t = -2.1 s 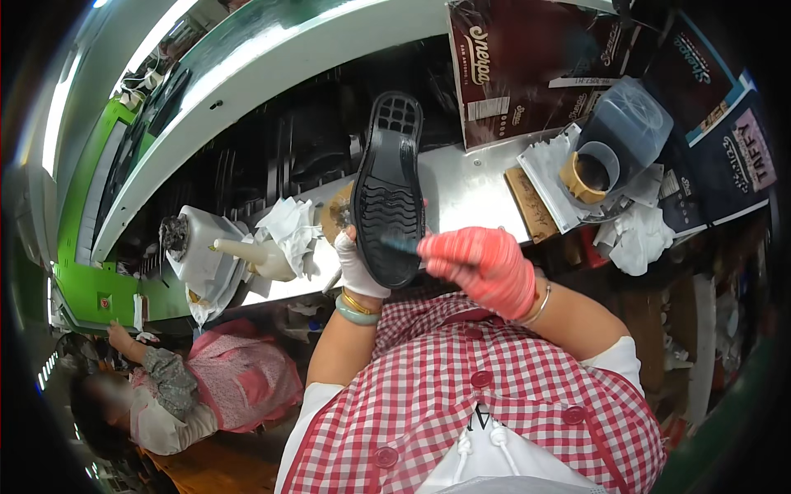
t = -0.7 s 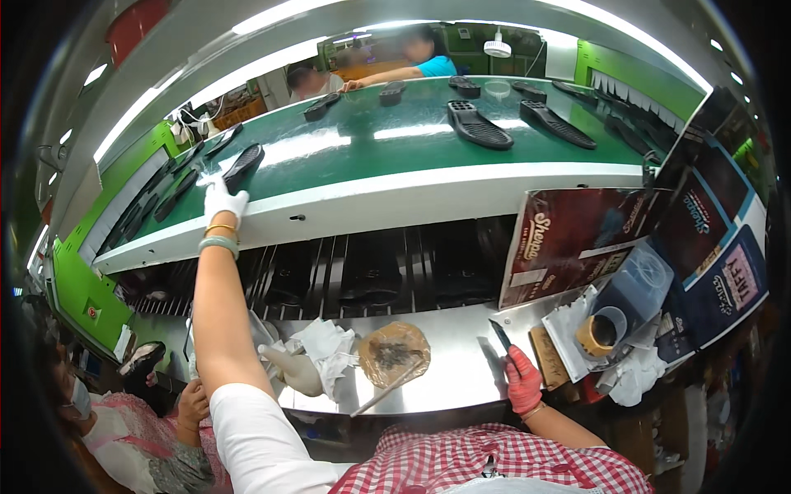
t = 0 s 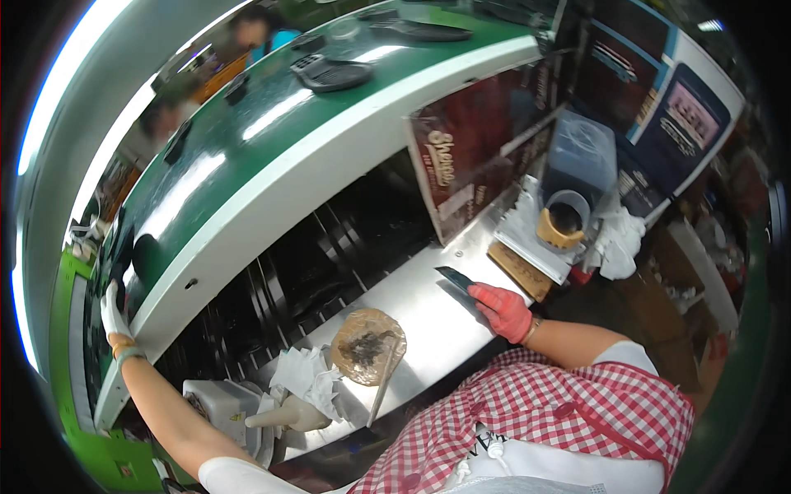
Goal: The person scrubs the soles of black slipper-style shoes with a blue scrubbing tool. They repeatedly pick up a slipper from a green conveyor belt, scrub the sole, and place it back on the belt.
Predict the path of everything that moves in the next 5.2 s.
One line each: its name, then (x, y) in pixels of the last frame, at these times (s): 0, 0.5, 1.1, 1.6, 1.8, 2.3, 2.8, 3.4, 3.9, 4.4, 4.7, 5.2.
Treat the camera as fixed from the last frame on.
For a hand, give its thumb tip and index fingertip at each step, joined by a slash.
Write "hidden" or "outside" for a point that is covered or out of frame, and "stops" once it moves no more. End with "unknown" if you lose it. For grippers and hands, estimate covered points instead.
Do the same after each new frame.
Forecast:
blue scrubbing tool: (457, 279) (508, 260) (576, 212) (577, 212) (573, 224) (506, 299) (502, 335) (506, 363) (501, 373) (489, 382) (515, 362) (581, 214)
black slipper sole: (121, 257) (364, 294) (460, 315) (478, 302) (478, 304) (472, 312) (456, 309) (472, 315) (495, 336) (495, 362) (492, 365) (440, 320)
left hand: (107, 283)/(112, 281) (381, 409)/(333, 383) (434, 349)/(452, 337) (461, 323)/(468, 300) (456, 326)/(471, 302) (430, 350)/(469, 314) (412, 342)/(451, 304) (419, 341)/(463, 309) (433, 333)/(488, 319) (431, 329)/(483, 331) (430, 335)/(482, 344) (396, 344)/(428, 315)
right hand: (482, 309)/(473, 295) (525, 285)/(522, 265) (587, 198)/(579, 194) (588, 195)/(580, 194) (600, 204)/(589, 207) (527, 271)/(512, 275) (516, 310)/(504, 314) (519, 343)/(507, 343) (498, 352)/(492, 355) (478, 376)/(474, 370) (519, 344)/(514, 343) (596, 198)/(587, 196)

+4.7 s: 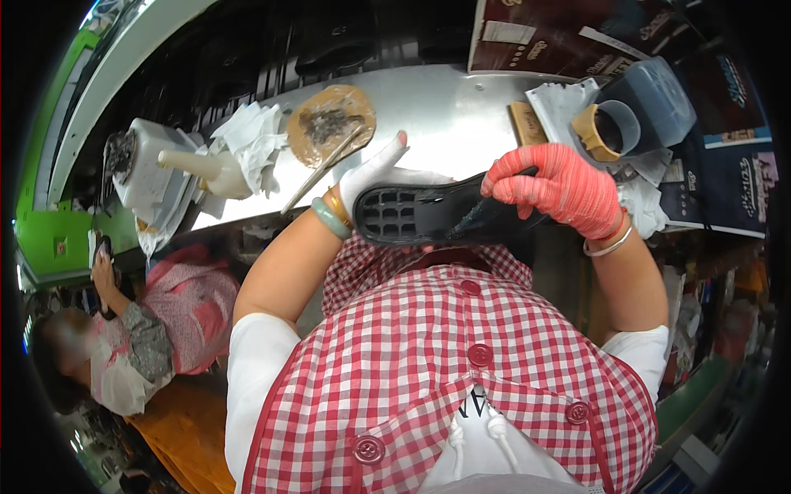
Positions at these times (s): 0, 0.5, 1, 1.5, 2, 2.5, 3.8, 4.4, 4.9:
blue scrubbing tool: (480, 211) (630, 134) (622, 141) (523, 139) (503, 128) (543, 79) (479, 183) (488, 144) (476, 165)
black slipper sole: (447, 212) (421, 121) (443, 156) (465, 108) (470, 106) (469, 118) (446, 127) stops
left hand: (400, 129)/(450, 186) (357, 116)/(410, 110) (391, 156)/(441, 164) (406, 118)/(470, 119) (410, 134)/(483, 125) (408, 171)/(474, 147) (374, 140)/(448, 140) (384, 147)/(453, 137) (381, 142)/(449, 136)
right hand: (498, 188)/(490, 190) (654, 132)/(645, 127) (640, 130)/(631, 131) (569, 127)/(541, 119) (544, 123)/(522, 112) (586, 80)/(563, 68) (521, 162)/(497, 161) (536, 131)/(508, 127) (517, 147)/(495, 145)

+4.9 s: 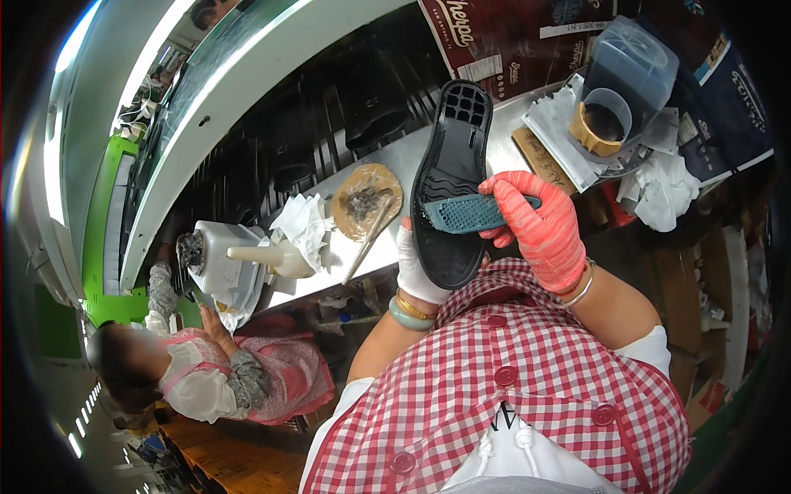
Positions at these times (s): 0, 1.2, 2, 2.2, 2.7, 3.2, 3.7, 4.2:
blue scrubbing tool: (471, 214) (405, 235) (403, 210) (414, 206) (458, 199) (496, 158) (509, 136) (498, 157)
black slipper sole: (451, 184) (444, 220) (418, 214) (419, 212) (421, 213) (423, 207) (358, 259) (362, 263)
left hand: (396, 214)/(455, 190) (404, 210)/(443, 214) (377, 219)/(401, 195) (372, 207)/(395, 188) (382, 200)/(398, 192) (365, 192)/(420, 198) (311, 232)/(284, 177) (281, 258)/(285, 188)
right hand: (499, 186)/(484, 190) (402, 211)/(406, 216) (403, 186)/(406, 194) (414, 180)/(414, 189) (464, 171)/(462, 182) (523, 125)/(513, 142) (551, 109)/(532, 109) (543, 133)/(519, 133)

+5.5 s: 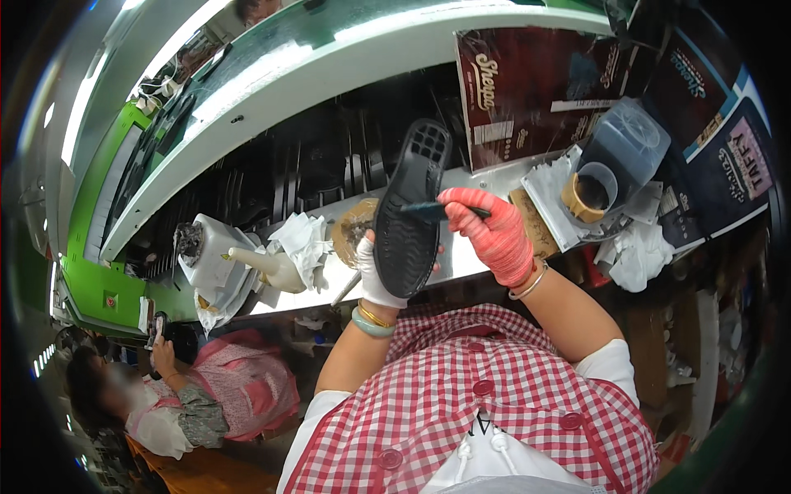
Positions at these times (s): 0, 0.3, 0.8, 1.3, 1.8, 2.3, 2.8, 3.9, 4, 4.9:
blue scrubbing tool: (433, 211) (514, 175) (506, 199) (471, 210) (468, 219) (474, 215) (485, 215) (520, 221) (522, 222) (609, 195)
black slipper sole: (412, 210) (382, 218) (324, 12) (324, 12) (337, 7) outside stops
black slipper sole: hidden (180, 121) (180, 121) (180, 121) (180, 121) (180, 121) (183, 117) (357, 171) (379, 184) (466, 245)
left hand: (365, 230)/(416, 212) (345, 263)/(394, 228) (343, 95)/(375, 86) (343, 31)/(296, 23) (365, 19)/(327, 21) (304, 24)/(281, 30) (183, 134)/(159, 140) (353, 246)/(312, 216) (380, 263)/(341, 232) (438, 248)/(468, 248)
right hand: (451, 216)/(445, 201) (549, 206)/(541, 179) (511, 221)/(514, 200) (473, 244)/(466, 223) (471, 254)/(454, 237) (469, 250)/(463, 235) (485, 250)/(472, 238) (506, 248)/(500, 234) (510, 249)/(504, 236) (624, 187)/(622, 183)

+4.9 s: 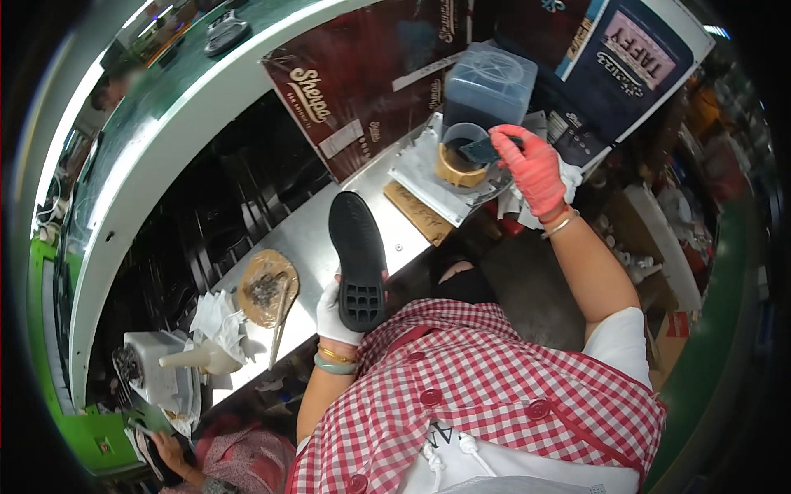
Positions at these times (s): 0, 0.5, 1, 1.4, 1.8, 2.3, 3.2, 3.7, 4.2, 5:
blue scrubbing tool: (482, 151) (483, 148) (481, 153) (392, 234) (365, 251) (362, 288) (366, 316) (351, 330) (397, 312) (479, 153)
black slipper sole: (358, 261) (356, 247) (355, 251) (345, 255) (340, 256) (329, 251) (377, 272) (389, 316) (386, 319) (337, 269)
left hand: (333, 276)/(362, 263) (335, 274)/(360, 252) (319, 274)/(355, 256) (299, 285)/(351, 257) (291, 290)/(345, 256) (284, 283)/(327, 248) (306, 268)/(372, 254) (323, 266)/(395, 282) (318, 270)/(390, 291) (305, 302)/(336, 283)
right hand: (496, 136)/(493, 132) (498, 132)/(492, 131) (501, 131)/(493, 135) (424, 194)/(410, 202) (386, 217)/(376, 225) (376, 259)/(368, 264) (368, 287)/(361, 289) (336, 313)/(342, 311) (396, 283)/(398, 286) (488, 135)/(485, 135)

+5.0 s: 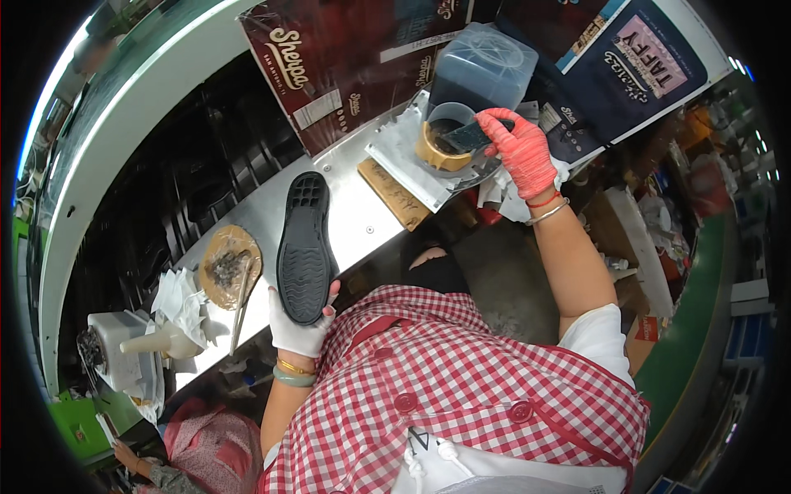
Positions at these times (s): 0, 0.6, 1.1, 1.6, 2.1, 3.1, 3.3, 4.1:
blue scrubbing tool: (470, 136) (407, 192) (326, 240) (333, 202) (334, 193) (329, 306) (309, 309) (267, 285)
black slipper sole: (305, 248) (319, 224) (300, 232) (308, 233) (316, 242) (322, 250) (328, 263) (292, 276)
left hand: (269, 283)/(303, 264) (275, 263)/(326, 235) (275, 289)/(316, 239) (290, 308)/(327, 247) (294, 315)/(338, 260) (276, 284)/(313, 257) (273, 276)/(317, 264) (242, 258)/(274, 262)
right hand: (483, 119)/(478, 118) (439, 156)/(425, 163) (349, 216)/(336, 215) (360, 179)/(344, 177) (356, 162)/(342, 168) (342, 283)/(332, 283) (313, 285)/(307, 287) (261, 259)/(268, 262)

